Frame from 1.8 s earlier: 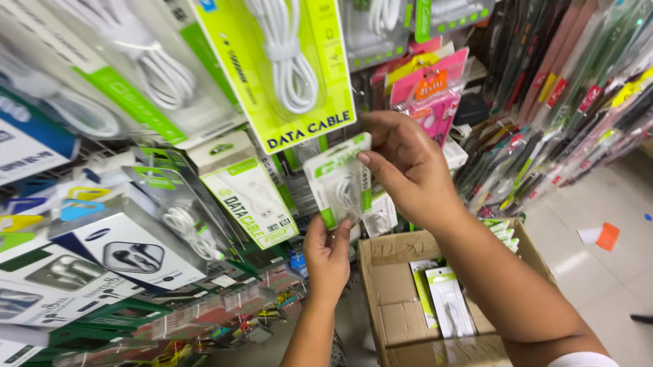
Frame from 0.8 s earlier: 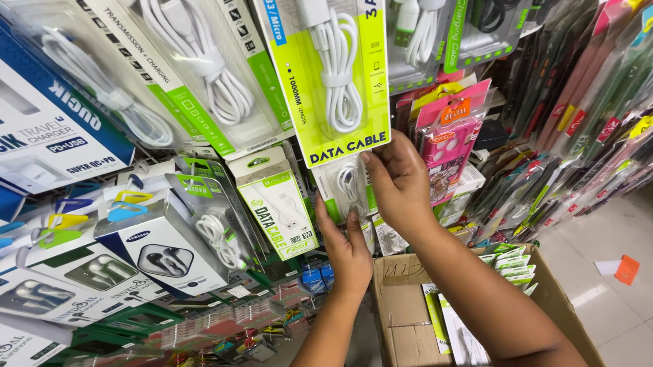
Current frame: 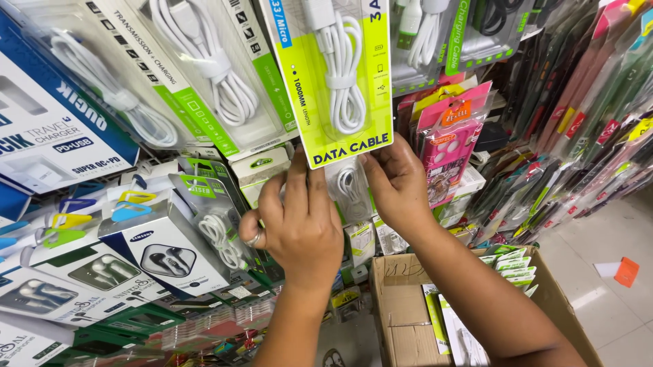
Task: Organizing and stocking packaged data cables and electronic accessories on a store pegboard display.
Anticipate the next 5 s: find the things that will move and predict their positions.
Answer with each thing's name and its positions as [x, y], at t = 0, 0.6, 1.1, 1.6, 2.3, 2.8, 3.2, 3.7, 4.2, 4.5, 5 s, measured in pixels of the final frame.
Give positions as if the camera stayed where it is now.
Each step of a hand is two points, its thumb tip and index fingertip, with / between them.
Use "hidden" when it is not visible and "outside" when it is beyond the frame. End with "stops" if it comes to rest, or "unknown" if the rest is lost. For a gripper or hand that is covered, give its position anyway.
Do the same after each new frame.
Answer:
green and white data cable pack: [347, 188] [345, 179] [346, 171] [346, 164] [346, 164] [346, 164] [346, 164] hidden hidden hidden hidden
green and white data cable pack: hidden hidden hidden [501, 300] [487, 302] [447, 266] [375, 219] [351, 191] [354, 193] [344, 189] [327, 182]
left hand: [315, 185]/[309, 156] [314, 157]/[314, 142] [331, 168]/[323, 150] [444, 300]/[440, 289] [479, 292]/[473, 278] [432, 250]/[430, 243] [350, 208]/[343, 198] [321, 184]/[317, 174] [328, 175]/[327, 158] [366, 213]/[357, 204] [449, 305]/[449, 293]
right hand: [362, 158]/[364, 139] [355, 144]/[355, 129] [354, 158]/[356, 139] [525, 286]/[517, 270] [517, 297]/[519, 289] [483, 251]/[484, 240] [398, 195]/[399, 193] [372, 150]/[367, 146] [357, 143]/[354, 128] [383, 180]/[387, 159] [539, 289]/[536, 281]

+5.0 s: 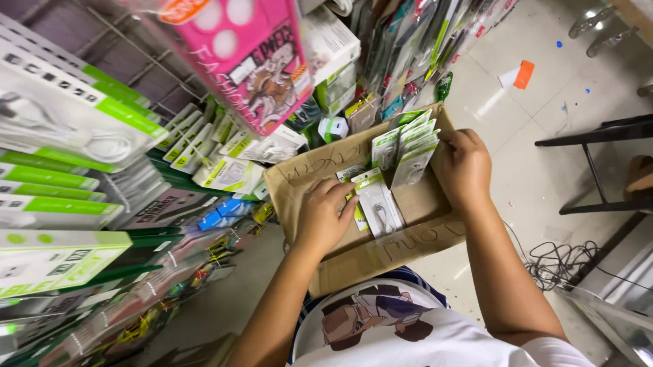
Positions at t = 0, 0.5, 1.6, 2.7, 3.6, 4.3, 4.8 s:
white Alibaba cable pack with lime stripe: [413, 165] [407, 176] [320, 197] [287, 171] [280, 153] [345, 183] [312, 192]
left hand: [356, 198]/[353, 185] [393, 168]/[390, 162] [294, 198]/[286, 194] [255, 187]/[246, 182] [254, 166]/[246, 166] [322, 198]/[315, 192] [298, 188]/[291, 191]
right hand: [444, 144]/[441, 136] [426, 160]/[428, 158] [336, 176]/[336, 171] [312, 153]/[307, 149] [296, 131]/[294, 122] [390, 169]/[388, 149] [444, 143]/[437, 116]

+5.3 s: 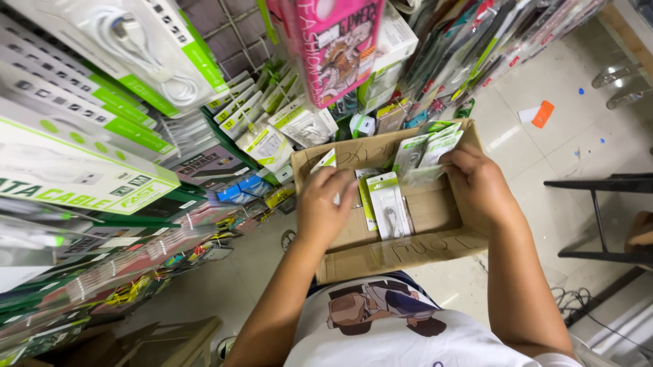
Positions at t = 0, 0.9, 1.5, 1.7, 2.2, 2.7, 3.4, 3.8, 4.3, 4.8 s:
white Alibaba cable pack with lime stripe: [325, 169] [330, 201] stops
green and white data cable pack: [437, 153] [169, 116] [193, 64] [186, 62] [166, 55] [166, 55] [166, 55] hidden hidden hidden
green and white data cable pack: hidden hidden hidden hidden hidden [424, 155] [349, 162] [188, 136] [182, 106] [215, 107]
left hand: [356, 184]/[351, 173] [100, 87]/outside [192, 76]/[140, 43] [217, 96]/[171, 57] [351, 178]/[352, 165] [419, 161]/[418, 151] [316, 144]/[309, 132] [93, 107]/[49, 77] [104, 82]/[56, 44] [165, 95]/[157, 92]
right hand: [449, 170]/[442, 163] [200, 34]/[190, 4] [205, 7]/outside [211, 23]/outside [417, 146]/[417, 130] [441, 157]/[447, 143] [379, 130]/[382, 122] [220, 54]/[204, 48] [201, 7]/outside [198, 44]/outside

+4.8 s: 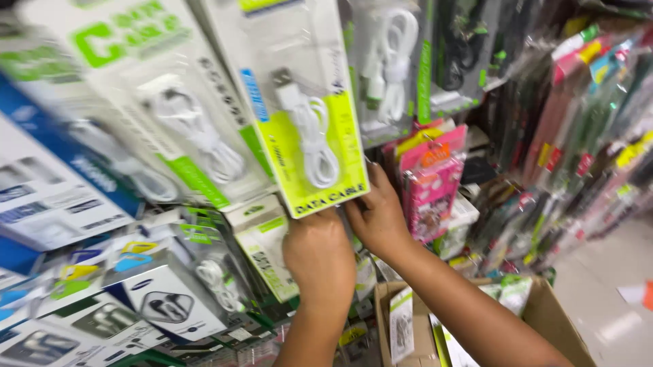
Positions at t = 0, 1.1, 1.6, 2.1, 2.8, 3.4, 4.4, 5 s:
green and white data cable pack: [349, 226] [334, 215] [334, 215] [334, 215] hidden hidden hidden hidden
green and white data cable pack: hidden [511, 306] [493, 313] [409, 275] [339, 233] stops
green and white data cable pack: hidden [497, 302] [497, 302] [497, 302] [497, 302] [497, 302] [485, 306] [431, 278]
left hand: [325, 218]/[321, 216] [470, 330]/[472, 309] [476, 285]/[474, 276] [383, 255]/[377, 245] [311, 215]/[301, 210] [326, 230]/[306, 223] [442, 329]/[436, 315] [414, 293]/[407, 263]
right hand: [348, 195]/[338, 177] [529, 297]/[530, 292] [518, 281]/[515, 273] [433, 244]/[430, 232] [364, 195]/[363, 197] [375, 227]/[372, 213] [503, 302]/[506, 294] [462, 272]/[461, 267]

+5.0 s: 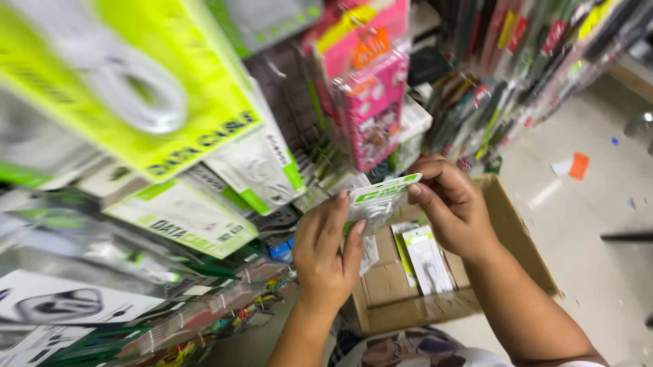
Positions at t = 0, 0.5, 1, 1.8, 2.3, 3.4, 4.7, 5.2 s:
white Alibaba cable pack with lime stripe: [367, 255] [367, 255] [367, 255] [367, 255] [369, 238] [369, 258] [364, 268] [374, 267]
green and white data cable pack: [380, 202] [262, 187] [272, 187] [253, 190] stops
grey and green cable pack: [463, 188] [463, 188] [463, 188] [447, 207] [439, 205] [337, 197] [277, 120] [265, 133]
left hand: [361, 222]/[348, 192] [240, 187]/[182, 158] [265, 183]/[214, 162] [361, 254]/[354, 241] [377, 255]/[372, 238] [364, 255]/[359, 256] [358, 262]/[352, 264] [368, 267]/[359, 269]
right hand: [413, 190]/[412, 184] [275, 120]/[267, 114] [282, 122]/[274, 106] [438, 211]/[463, 208] [425, 205]/[455, 202] [329, 212]/[380, 145] [309, 166]/[275, 117] [325, 193]/[319, 158]

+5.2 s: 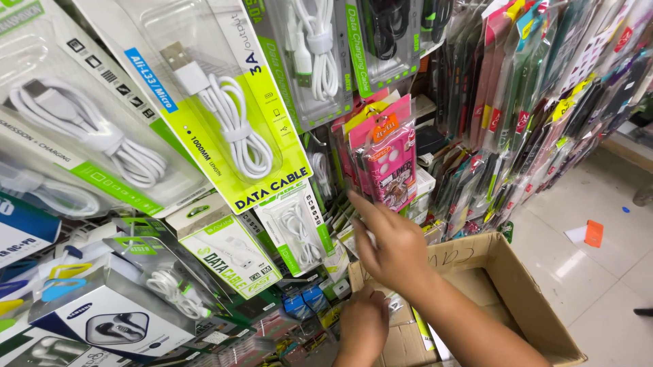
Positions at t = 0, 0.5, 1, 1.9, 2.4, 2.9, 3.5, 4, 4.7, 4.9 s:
white Alibaba cable pack with lime stripe: [394, 303] [376, 279] [359, 259] [338, 176] [335, 168] stops
white Alibaba cable pack with lime stripe: [445, 303] [445, 303] [445, 303] [445, 303] [445, 303] [437, 305] [434, 303] [411, 271] [378, 242] [358, 213]
left hand: [388, 302]/[380, 305] [352, 283]/[347, 293] [325, 281]/[328, 277] [329, 294]/[331, 283] [346, 294]/[348, 286] [407, 314]/[409, 308] [407, 314]/[392, 299] [408, 292]/[409, 288] [376, 273]/[376, 265] [363, 267]/[358, 252]
right hand: [356, 221]/[353, 192] [375, 346]/[398, 293] [373, 304]/[381, 272] [336, 227]/[351, 185] [355, 236]/[357, 200] [434, 291]/[437, 277] [429, 309]/[441, 282] [415, 288]/[449, 239] [386, 288]/[410, 241] [373, 263]/[389, 218]

